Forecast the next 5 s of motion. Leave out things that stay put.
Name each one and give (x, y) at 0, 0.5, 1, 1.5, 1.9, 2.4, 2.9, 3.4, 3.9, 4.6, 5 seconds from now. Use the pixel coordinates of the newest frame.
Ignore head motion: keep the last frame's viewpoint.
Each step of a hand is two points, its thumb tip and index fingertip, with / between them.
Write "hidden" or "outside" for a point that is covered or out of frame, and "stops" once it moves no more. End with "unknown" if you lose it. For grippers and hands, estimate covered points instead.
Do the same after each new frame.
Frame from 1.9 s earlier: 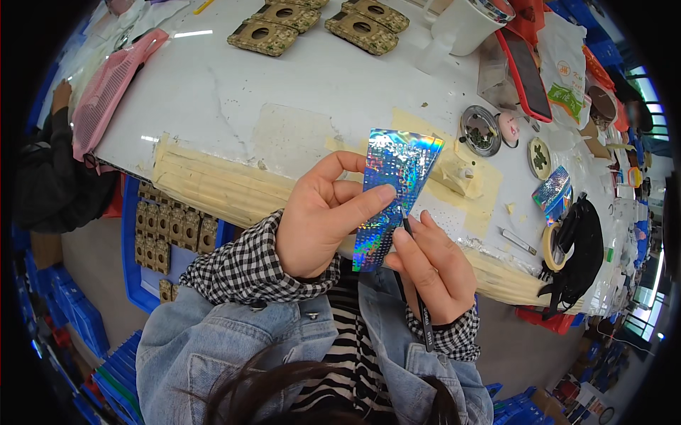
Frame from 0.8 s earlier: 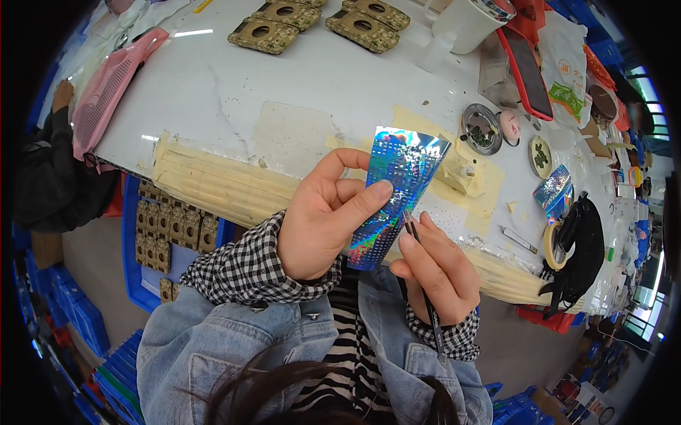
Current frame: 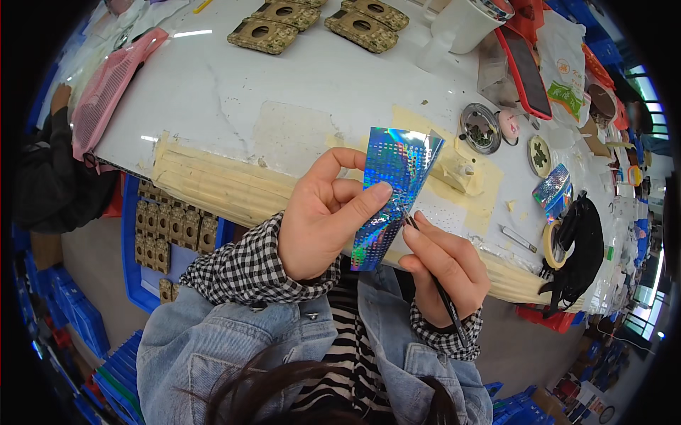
blue holographic sticker sheet: (393, 193) (393, 193) (393, 193) (393, 193) (393, 193) (392, 194) (365, 170) (366, 168) (359, 162) stops
black tweezers: (438, 285) (426, 288) (429, 288) (430, 288) (434, 285) (454, 276) (485, 268) (466, 269) (444, 257) (436, 260) (468, 257)
left hand: (379, 189)/(376, 167) (379, 185)/(376, 166) (379, 186)/(376, 167) (378, 185)/(375, 166) (380, 186)/(377, 167) (371, 179)/(369, 163) (331, 149)/(333, 136) (329, 148)/(332, 135) (321, 142)/(324, 131) (318, 137)/(321, 127) (322, 141)/(327, 130)
right hand: (395, 260)/(407, 229) (386, 259)/(398, 230) (388, 262)/(402, 232) (386, 262)/(400, 231) (392, 259)/(404, 231) (418, 261)/(428, 232) (462, 253)/(462, 232) (439, 245)/(450, 228) (425, 234)/(433, 215) (422, 234)/(431, 224) (439, 238)/(451, 222)

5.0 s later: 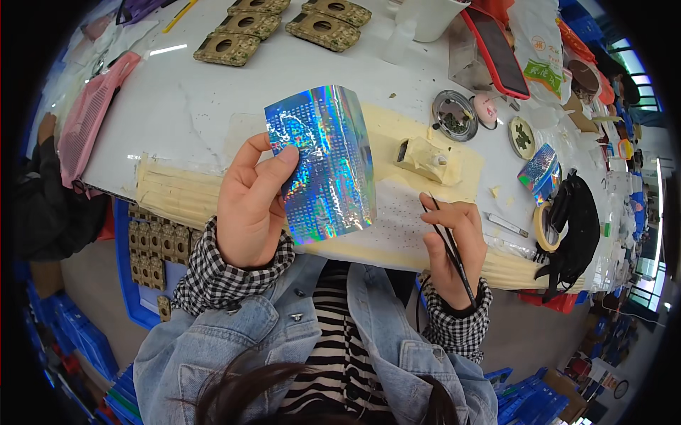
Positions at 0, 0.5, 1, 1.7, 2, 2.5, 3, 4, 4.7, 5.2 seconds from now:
blue holographic sticker sheet: (323, 164) (361, 197) (372, 202) (365, 201) (366, 200) (365, 199) (365, 198) (363, 205) (299, 162) (304, 172)
black tweezers: (450, 250) (422, 281) (413, 281) (411, 280) (412, 281) (403, 283) (395, 286) (405, 286) (408, 296) (401, 295)
left hand: (286, 148)/(292, 136) (339, 186)/(346, 164) (350, 203)/(349, 189) (353, 202)/(345, 186) (353, 202)/(345, 186) (350, 195)/(348, 181) (351, 190)/(350, 179) (351, 193)/(349, 181) (261, 144)/(261, 134) (263, 151)/(265, 141)
right hand: (418, 233)/(430, 215) (374, 270)/(391, 227) (370, 268)/(382, 235) (371, 259)/(383, 230) (374, 255)/(382, 229) (367, 257)/(377, 232) (358, 260)/(366, 232) (363, 265)/(372, 233) (378, 278)/(385, 255) (387, 270)/(385, 255)

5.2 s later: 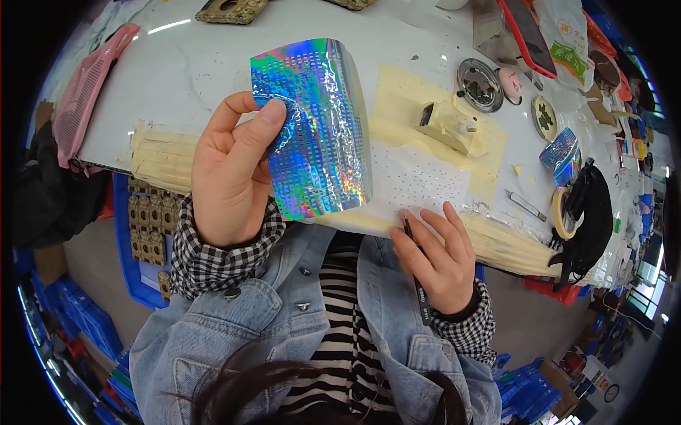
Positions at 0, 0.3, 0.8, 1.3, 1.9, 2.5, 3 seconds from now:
blue holographic sticker sheet: (315, 130) (313, 129) (354, 189) (432, 223) (391, 181) (387, 154) (377, 103)
black tweezers: (416, 273) (426, 280) (506, 280) (482, 280) (427, 294) (421, 276) (572, 190)
left hand: (267, 106)/(270, 96) (262, 111)/(268, 101) (297, 155)/(300, 161) (373, 236)/(380, 207) (356, 216)/(339, 162) (357, 198)/(336, 147) (350, 145)/(318, 86)
right hand: (402, 245)/(401, 229) (405, 255)/(407, 237) (494, 285)/(490, 258) (449, 243)/(479, 259) (384, 291)/(433, 236) (370, 253)/(390, 214) (566, 135)/(555, 123)

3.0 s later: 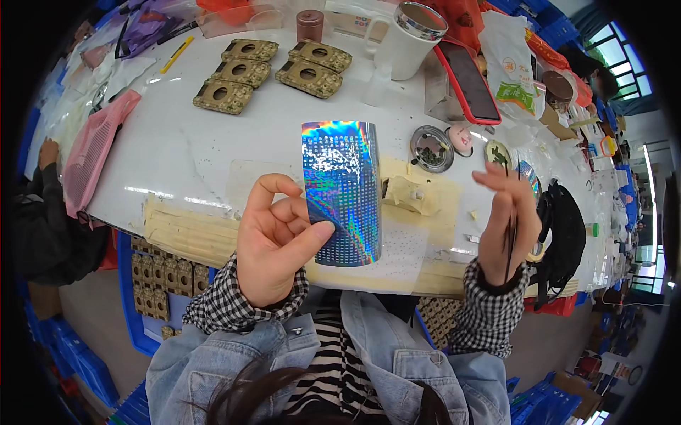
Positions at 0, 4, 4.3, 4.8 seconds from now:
blue holographic sticker sheet: (343, 193) (341, 150) (347, 150) (354, 149)
black tweezers: (511, 228) (630, 335) (616, 291) (572, 223)
left hand: (325, 227)/(299, 183) (312, 174)/(298, 138) (324, 174)/(301, 143) (331, 177)/(305, 144)
right hand: (500, 186)/(492, 176) outside/(590, 415) (591, 409)/(587, 393) (588, 317)/(572, 210)

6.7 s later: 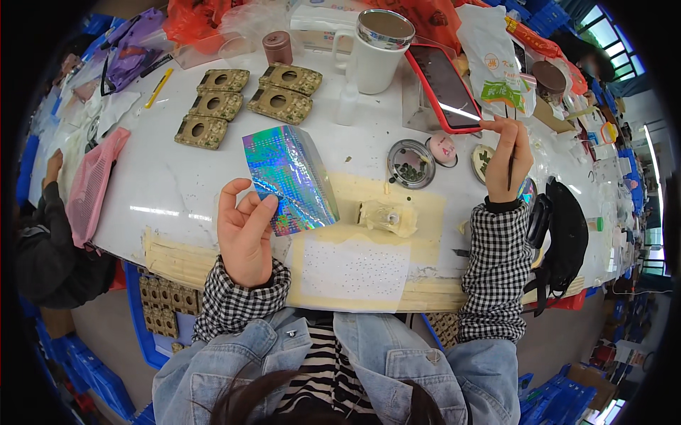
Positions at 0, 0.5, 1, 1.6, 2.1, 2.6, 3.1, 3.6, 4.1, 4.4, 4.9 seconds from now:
black tweezers: (512, 149) (483, 65) (465, 59) (471, 60) (521, 117) (498, 119) (496, 120) (498, 118) (506, 112) (507, 111) (497, 120)
right hand: (508, 124)/(493, 123) (461, 51)/(453, 58) (444, 48)/(438, 49) (452, 46)/(445, 49) (506, 82)/(492, 95) (484, 90)/(478, 106) (479, 90)/(468, 98) (482, 88)/(472, 100) (494, 87)/(484, 93) (496, 87)/(484, 93) (476, 92)/(466, 92)

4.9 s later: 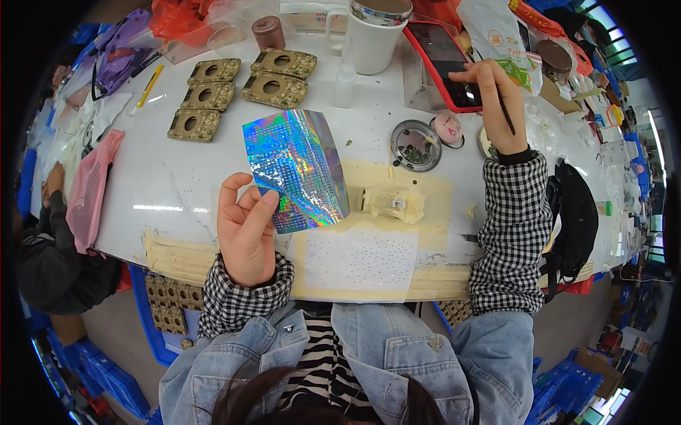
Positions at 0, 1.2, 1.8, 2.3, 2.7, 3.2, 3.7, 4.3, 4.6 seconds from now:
black tweezers: (501, 100) (503, 94) (499, 95) (501, 98) (499, 95) (516, 93) (504, 90) stops
right hand: (478, 70)/(468, 71) (489, 65)/(479, 73) (483, 66)/(472, 74) (481, 66)/(470, 76) (484, 65)/(473, 77) (507, 61)/(485, 70) (493, 62)/(477, 65) (490, 63)/(473, 70) (488, 63)/(473, 73)

